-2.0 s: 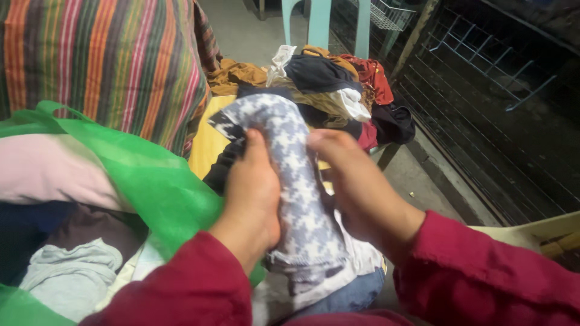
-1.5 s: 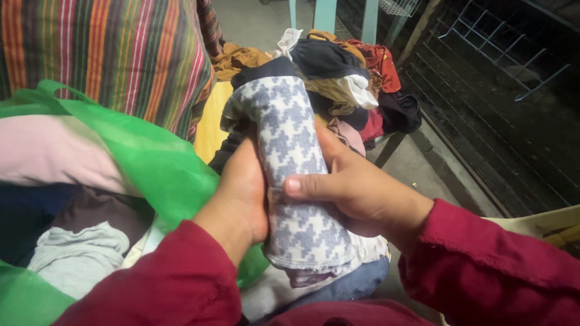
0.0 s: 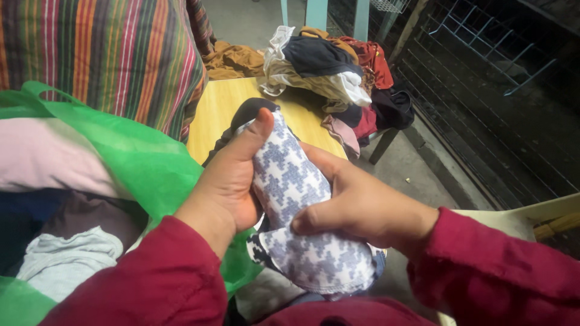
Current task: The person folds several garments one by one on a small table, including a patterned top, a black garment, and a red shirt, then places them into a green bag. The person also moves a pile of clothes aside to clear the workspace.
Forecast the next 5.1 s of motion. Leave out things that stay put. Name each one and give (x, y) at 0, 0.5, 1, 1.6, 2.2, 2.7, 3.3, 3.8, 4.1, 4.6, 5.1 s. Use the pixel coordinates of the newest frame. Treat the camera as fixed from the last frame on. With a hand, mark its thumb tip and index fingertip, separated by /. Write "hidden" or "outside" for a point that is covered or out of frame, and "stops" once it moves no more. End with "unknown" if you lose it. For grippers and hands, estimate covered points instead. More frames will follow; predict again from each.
blue and white houndstooth top: (297, 199) (302, 206) (328, 169) (323, 168) (320, 165) (289, 171) (153, 179) (118, 234) (117, 239) (95, 268) (104, 251)
green fabric bag: (95, 199) (95, 199) (95, 199) (95, 199) (95, 199) (95, 199) (95, 199) (76, 255) (84, 250) (86, 251) (86, 243)
left hand: (265, 110)/(282, 126) (281, 120)/(285, 126) (266, 126)/(288, 136) (300, 151)/(316, 135) (353, 174)/(340, 132) (268, 134)/(292, 138) (96, 165)/(167, 145) (110, 187)/(141, 190) (123, 197)/(146, 202) (108, 228)/(121, 239) (120, 218)/(119, 225)
right hand: (299, 225)/(271, 156) (304, 216)/(292, 150) (318, 175)/(320, 133) (322, 175)/(307, 135) (364, 113)/(310, 118) (326, 140)/(297, 139) (243, 196)/(254, 167) (223, 194)/(222, 194) (268, 155)/(266, 157) (204, 218)/(199, 202) (257, 155)/(244, 148)

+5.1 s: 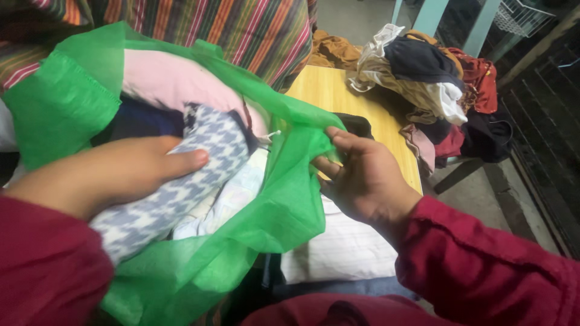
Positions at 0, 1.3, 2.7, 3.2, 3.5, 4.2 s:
blue and white houndstooth top: (186, 181) (234, 180) (212, 192) (215, 199) (241, 188) (228, 177)
green fabric bag: (181, 168) (189, 165) (154, 168) (161, 162) (174, 167) (152, 170)
left hand: (205, 158)/(198, 165) (249, 197)/(223, 119) (224, 136)/(219, 119) (242, 174)/(239, 142) (247, 190)/(243, 142) (222, 180)/(214, 144)
right hand: (338, 137)/(323, 129) (307, 167)/(274, 177) (303, 144)/(274, 154) (300, 148)/(273, 161) (320, 163)/(317, 167) (306, 160)/(299, 156)

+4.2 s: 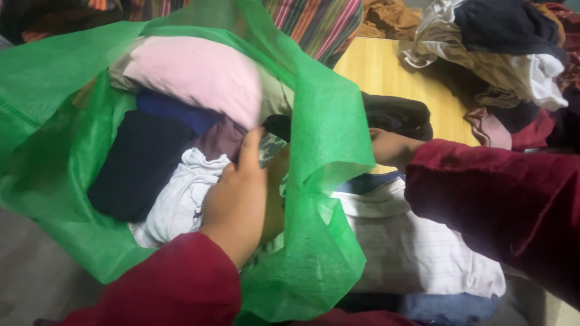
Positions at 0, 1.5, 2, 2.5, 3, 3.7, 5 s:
blue and white houndstooth top: (270, 172) (328, 169) stops
black ribbed bra top with straps: (395, 116) (478, 103) (450, 163) outside (546, 104) (552, 65) (490, 116)
green fabric bag: (195, 158) (297, 136) stops
left hand: (263, 174)/(255, 135) (453, 54)/(475, 27) (508, 151)/(503, 126) (454, 23)/(440, 61) (451, 162)/(462, 77) (466, 127)/(455, 105) (425, 54)/(474, 66)
right hand: (349, 152)/(341, 148) (579, 72)/outside (531, 64)/(491, 83) outside outside/(557, 18) outside outside/(525, 109)

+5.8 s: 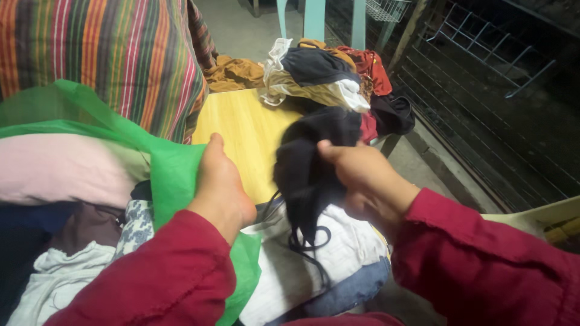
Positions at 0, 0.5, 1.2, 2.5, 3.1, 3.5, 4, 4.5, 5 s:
black ribbed bra top with straps: (310, 163) (304, 208) (302, 189) (279, 200) (314, 164) (307, 184) (292, 191) (294, 192) (299, 136)
left hand: (213, 132)/(237, 142) (242, 145)/(273, 158) (273, 147)/(290, 163) (225, 151)/(269, 155) (260, 148)/(280, 145) (305, 166)/(320, 155) (239, 154)/(254, 127) (221, 164)/(222, 155) (234, 138)/(216, 115)
right hand: (322, 142)/(319, 137) (319, 199)/(296, 190) (306, 193)/(291, 163) (297, 213)/(276, 194) (371, 142)/(348, 144) (327, 158)/(329, 133) (367, 160)/(357, 148) (402, 186)/(376, 162) (386, 149)/(396, 121)

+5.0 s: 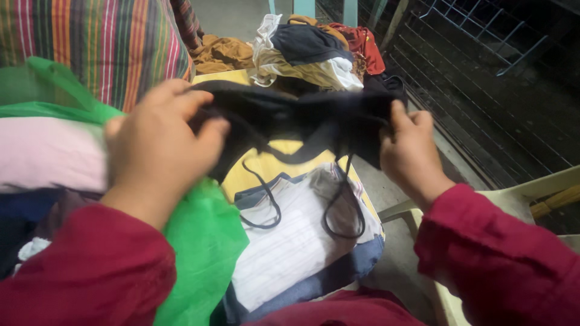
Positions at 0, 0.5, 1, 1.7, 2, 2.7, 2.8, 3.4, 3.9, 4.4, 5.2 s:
black ribbed bra top with straps: (292, 118) (298, 156) (286, 166) (275, 118) (270, 165) (270, 129) (275, 147) (290, 155) (328, 135) (324, 91) (309, 202)
left hand: (223, 119)/(202, 94) (287, 131)/(312, 91) (241, 127)/(245, 81) (344, 150)/(315, 147) (290, 47)/(299, 79) (167, 54)/(167, 63) (224, 95)/(210, 82) (266, 143)/(259, 118) (316, 217)/(308, 188) (289, 123)/(279, 133) (326, 155)/(338, 150)
right hand: (382, 131)/(392, 102) (315, 144)/(297, 150) (328, 134)/(300, 135) (339, 59)/(307, 66) (329, 112)/(320, 99) (328, 145)/(335, 135) (329, 152)/(331, 137) (317, 145)/(305, 111) (356, 101)/(348, 97) (380, 47)/(349, 46) (344, 146)/(318, 129)

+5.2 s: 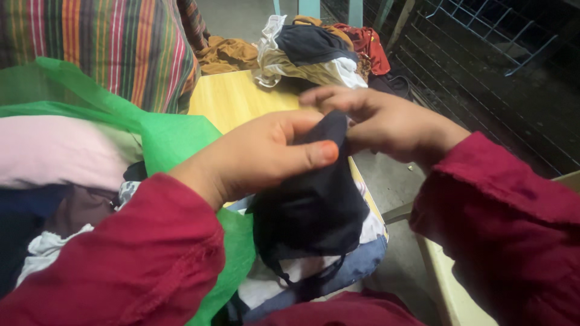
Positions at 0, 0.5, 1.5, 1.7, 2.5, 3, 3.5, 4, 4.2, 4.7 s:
black ribbed bra top with straps: (310, 199) (321, 206) (328, 190) (331, 174) (327, 159) (316, 180) (324, 167) (345, 142) (352, 165) (349, 151)
left hand: (326, 152)/(338, 148) (259, 228)/(252, 200) (257, 212)/(208, 174) (227, 212)/(224, 196) (226, 180)/(225, 177) (197, 154)/(187, 158) (206, 190)/(203, 185) (213, 133)/(194, 131) (257, 116)/(238, 55) (366, 100)/(292, 25)
right hand: (345, 144)/(318, 127) (374, 189)/(379, 168) (427, 156)/(424, 131) (431, 126)/(435, 110) (424, 111)/(426, 106) (429, 146)/(427, 142) (435, 108)/(443, 101) (457, 85)/(466, 63) (433, 82)/(437, 63) (359, 87)/(354, 73)

